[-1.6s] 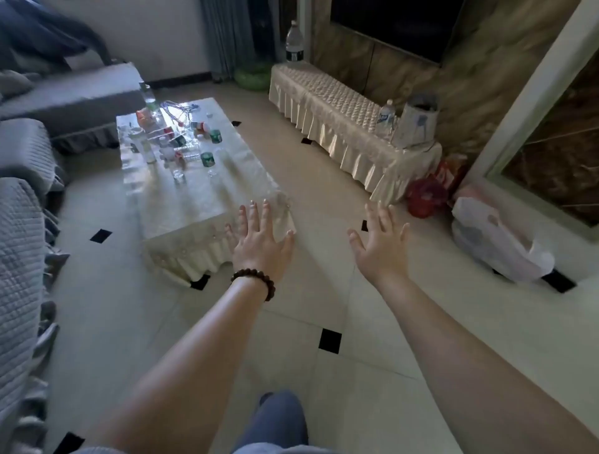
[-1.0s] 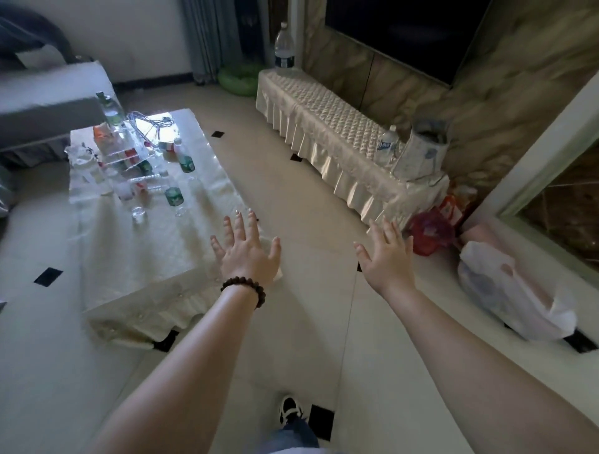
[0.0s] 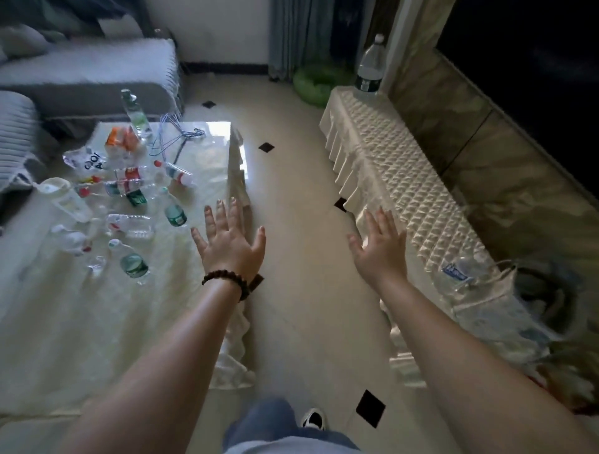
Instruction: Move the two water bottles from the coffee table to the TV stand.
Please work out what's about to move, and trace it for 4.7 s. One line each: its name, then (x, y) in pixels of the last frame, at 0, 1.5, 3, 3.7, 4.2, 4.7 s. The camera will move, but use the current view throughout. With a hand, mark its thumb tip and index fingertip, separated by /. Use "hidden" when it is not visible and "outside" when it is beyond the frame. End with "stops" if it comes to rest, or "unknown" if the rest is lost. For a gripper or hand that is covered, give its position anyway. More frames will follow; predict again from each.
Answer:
green-label water bottle: (173, 211) (173, 211) (159, 185) (157, 182) (123, 129) (137, 94)
red-capped water bottle: (176, 174) (176, 174) (176, 174) (174, 167) (142, 94) (164, 59)
left hand: (260, 226)/(230, 197) (142, 146)/(113, 151) (160, 168)/(148, 176) (160, 164)/(149, 172) (129, 109)/(113, 117) (144, 73)/(121, 80)
right hand: (351, 232)/(368, 210) (154, 113)/(142, 106) (165, 159)/(158, 152) (161, 166)/(159, 159) (135, 98)/(127, 85) (156, 65)/(151, 47)

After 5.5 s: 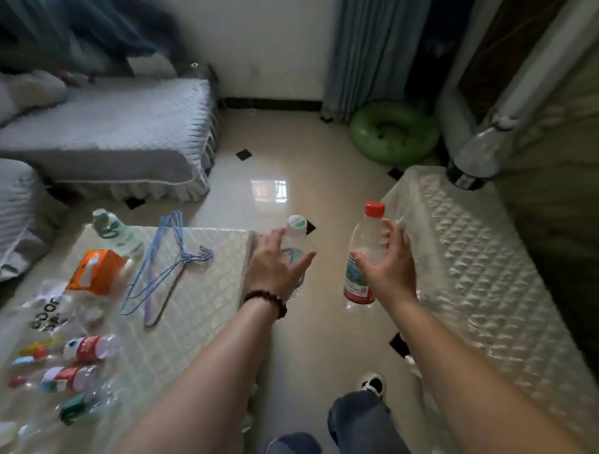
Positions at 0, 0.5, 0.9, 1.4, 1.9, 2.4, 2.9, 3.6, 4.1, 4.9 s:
green-label water bottle: (293, 253) (456, 201) (499, 185) (492, 153) (504, 170) (502, 189) (508, 191) (516, 175) (516, 175) hidden
red-capped water bottle: (365, 258) (536, 232) (568, 225) (541, 185) (540, 199) (522, 205) (519, 208) (517, 206) (517, 206) hidden
left hand: (314, 249)/(286, 230) (478, 206)/(451, 182) (521, 189)/(496, 170) (507, 155)/(494, 146) (513, 174)/(507, 164) (509, 195)/(506, 183) (514, 196)/(508, 179) (520, 138)/(514, 124) (464, 122)/(448, 108) (308, 203)/(275, 202)
right hand: (353, 251)/(383, 219) (526, 220)/(571, 203) (562, 213)/outside (536, 174)/(573, 172) (533, 192)/(562, 194) (513, 200)/(536, 203) (505, 203)/(534, 205) (539, 152)/(558, 151) (487, 135)/(497, 129) (327, 175)/(317, 162)

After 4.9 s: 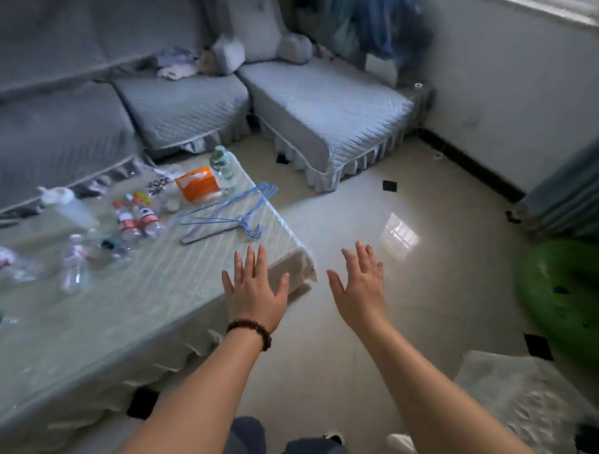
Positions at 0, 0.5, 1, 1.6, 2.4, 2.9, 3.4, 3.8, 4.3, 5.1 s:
green-label water bottle: hidden outside outside outside outside outside outside outside outside (51, 260)
white-capped clear bottle with red and white label: (75, 265) (75, 265) (75, 265) (75, 265) (75, 265) (74, 262) (68, 256) (13, 203) (5, 186) (81, 299)
left hand: (284, 271)/(258, 243) (60, 305)/(18, 286) outside outside outside outside outside outside outside (33, 269)/(55, 236)
right hand: (332, 267)/(344, 246) (122, 274)/(139, 250) (11, 279)/(34, 253) outside (32, 269)/(46, 256) (51, 258)/(80, 237) (46, 252)/(65, 233) outside/(10, 175) outside/(12, 157) (38, 284)/(82, 282)

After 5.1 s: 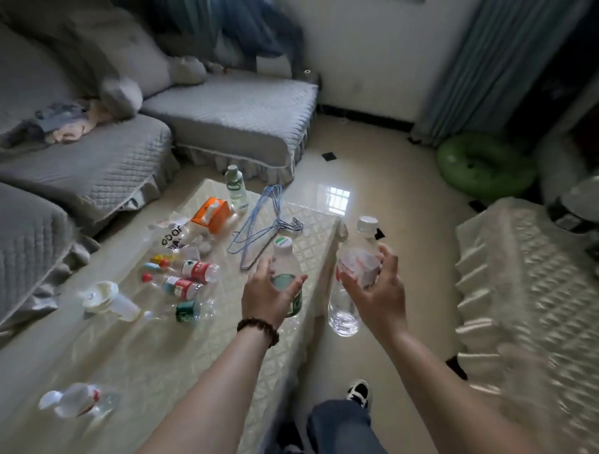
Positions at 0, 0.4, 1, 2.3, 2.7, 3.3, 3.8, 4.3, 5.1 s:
green-label water bottle: (285, 279) (409, 265) outside outside outside outside outside outside outside
white-capped clear bottle with red and white label: (354, 276) (474, 285) outside outside outside outside outside outside outside
left hand: (309, 276)/(276, 258) (442, 264)/(406, 245) outside outside outside outside outside outside outside
right hand: (341, 271)/(376, 245) (464, 273)/(510, 260) outside outside outside outside outside outside outside

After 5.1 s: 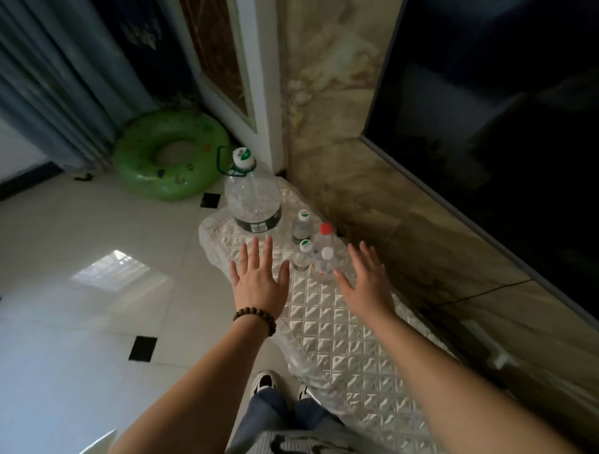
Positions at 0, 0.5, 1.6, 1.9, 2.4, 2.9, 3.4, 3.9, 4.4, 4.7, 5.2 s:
left hand: (285, 259)/(266, 234) (163, 358)/(128, 342) unknown
right hand: (334, 267)/(351, 242) (216, 322)/(216, 292) outside unknown

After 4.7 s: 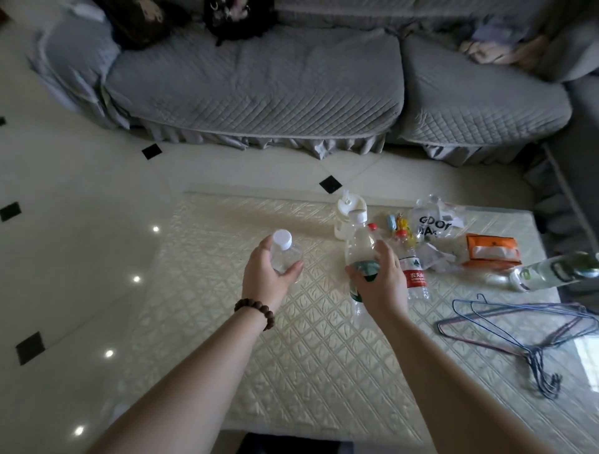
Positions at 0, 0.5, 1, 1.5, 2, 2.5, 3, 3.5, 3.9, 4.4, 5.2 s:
white-capped clear bottle with red and white label: (285, 255) (331, 266) (423, 340) outside hidden hidden hidden hidden outside outside hidden
green-label water bottle: (363, 264) (439, 310) outside outside hidden hidden hidden hidden hidden outside hidden
left hand: (303, 261)/(279, 241) (354, 277)/(330, 246) (447, 378)/(430, 310) outside unknown
right hand: (348, 266)/(377, 237) (424, 320)/(475, 293) outside outside unknown

